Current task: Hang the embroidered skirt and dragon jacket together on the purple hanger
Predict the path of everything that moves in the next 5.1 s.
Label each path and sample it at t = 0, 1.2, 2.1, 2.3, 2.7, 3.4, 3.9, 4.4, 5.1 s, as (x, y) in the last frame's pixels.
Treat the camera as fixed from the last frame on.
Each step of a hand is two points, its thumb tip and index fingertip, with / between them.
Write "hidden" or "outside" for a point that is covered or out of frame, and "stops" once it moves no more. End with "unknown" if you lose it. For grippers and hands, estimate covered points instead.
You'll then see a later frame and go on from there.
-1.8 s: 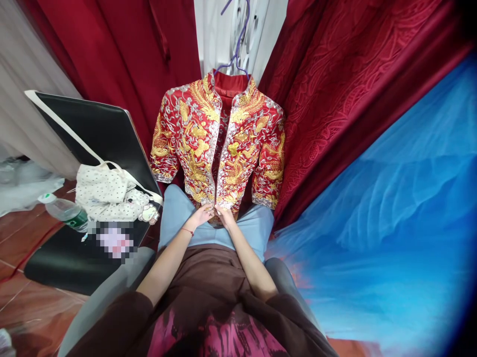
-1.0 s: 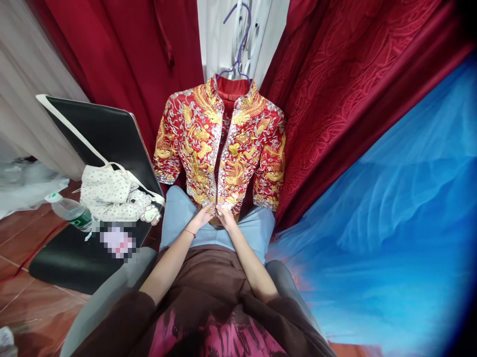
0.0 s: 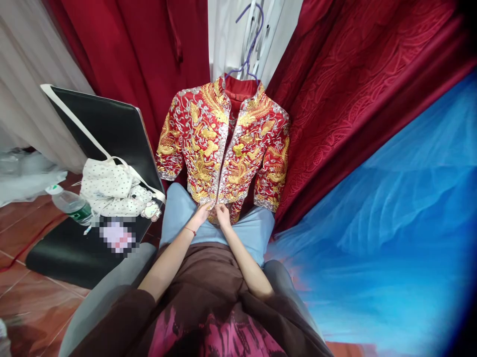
right hand: (213, 203)/(215, 208) (213, 200)/(216, 206) (224, 151)/(223, 161) (225, 156)/(224, 166) (223, 157)/(224, 162) (237, 105)/(233, 105) (230, 121)/(223, 127) (231, 124)/(237, 129) (228, 122)/(228, 123)

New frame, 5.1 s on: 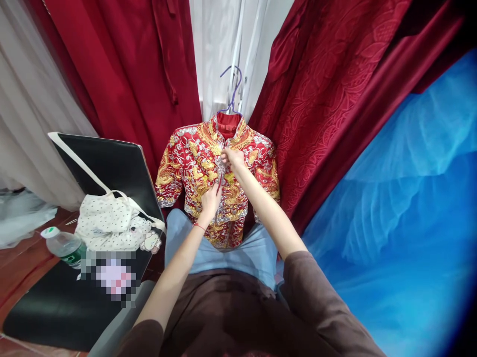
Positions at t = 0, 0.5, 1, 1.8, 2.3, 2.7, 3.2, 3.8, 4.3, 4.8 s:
left hand: (220, 187)/(218, 188) (220, 188)/(218, 188) (221, 188)/(219, 190) (214, 125)/(212, 123) (207, 120)/(207, 123) (203, 132)/(200, 128) (192, 128)/(188, 131) (182, 137)/(175, 139) stops
right hand: (223, 150)/(223, 151) (226, 148)/(225, 137) unknown

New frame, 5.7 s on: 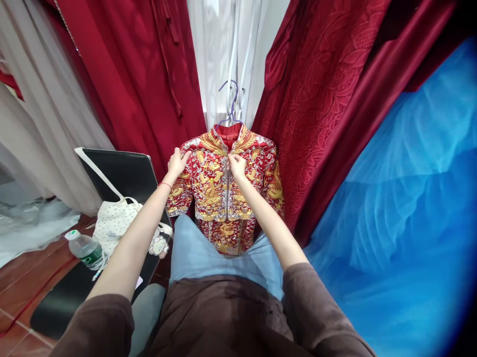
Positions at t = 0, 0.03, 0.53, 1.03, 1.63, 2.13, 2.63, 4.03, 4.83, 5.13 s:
red and gold dragon jacket: (226, 176) (226, 175) (226, 175) (225, 173) (225, 173) (224, 173) (229, 176) (245, 184) (253, 188) (259, 189)
red embroidered skirt: (226, 235) (226, 235) (226, 235) (226, 235) (226, 235) (226, 235) (226, 235) (226, 235) (216, 196) (218, 194)
left hand: (189, 151)/(183, 152) (189, 151)/(183, 152) (189, 152)/(183, 152) (224, 183)/(219, 190) (224, 215)/(219, 220) (218, 215)/(216, 218) (197, 197)/(202, 211) (178, 129)/(178, 138) (204, 133)/(203, 135) (202, 132)/(199, 134)
right hand: (228, 153)/(227, 159) (228, 153)/(227, 159) (229, 167)/(228, 173) (227, 193)/(225, 197) (225, 223)/(225, 229) (225, 224)/(224, 228) (223, 215)/(221, 219) (240, 132)/(241, 141) (249, 143)/(253, 147) (258, 146)/(261, 150)

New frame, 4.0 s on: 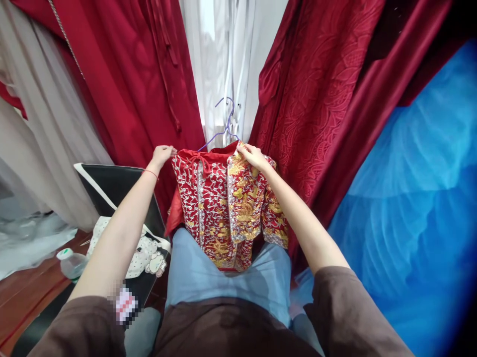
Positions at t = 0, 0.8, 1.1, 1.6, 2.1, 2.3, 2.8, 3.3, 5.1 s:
red and gold dragon jacket: (244, 196) (253, 201) (259, 202) (267, 201) (261, 243) (254, 241) (236, 232) (243, 257) (189, 259)
red embroidered skirt: (211, 206) (212, 211) (214, 209) (213, 207) (221, 207) (217, 199) stops
left hand: (177, 143)/(177, 151) (203, 146)/(201, 149) (200, 146)/(198, 147) (198, 144)/(196, 146) (200, 145)/(200, 146) (219, 176)/(215, 167) (237, 239)/(233, 223) (232, 268)/(244, 260) (154, 232)/(167, 218)
right hand: (238, 145)/(240, 153) (247, 156)/(251, 159) (257, 158)/(259, 162) (281, 164)/(279, 170) (268, 227)/(268, 230) (255, 221)/(255, 223) (229, 230)/(231, 227) (240, 225)/(231, 214) unknown

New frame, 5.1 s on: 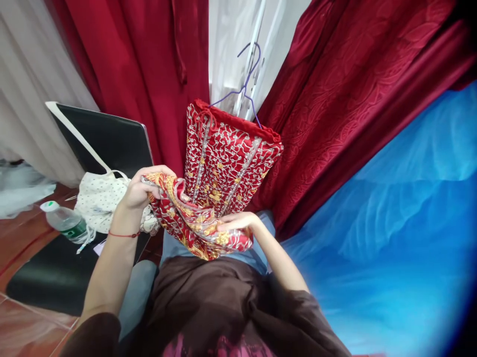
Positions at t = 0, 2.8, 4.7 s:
red and gold dragon jacket: (195, 222) (221, 184) (57, 119)
left hand: (159, 194)/(173, 180) (237, 123)/(237, 125) (38, 106)/(35, 103)

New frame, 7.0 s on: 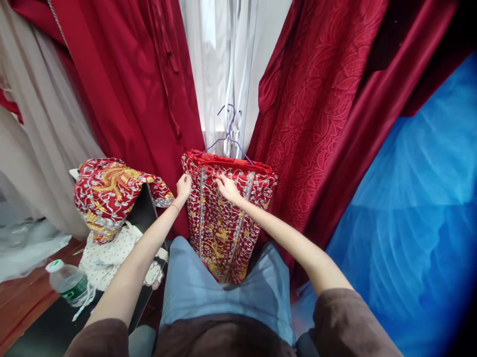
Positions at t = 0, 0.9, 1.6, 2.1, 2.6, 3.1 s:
left hand: (189, 177)/(191, 180) (195, 161)/(193, 171) (201, 174)/(199, 178) (182, 172)/(183, 175) (200, 173)/(203, 166) (204, 175)/(203, 178)
right hand: (219, 181)/(218, 185) (215, 236)/(217, 244) (199, 167)/(203, 175) (213, 168)/(219, 178) (208, 184)/(219, 192) (210, 186)/(212, 190)

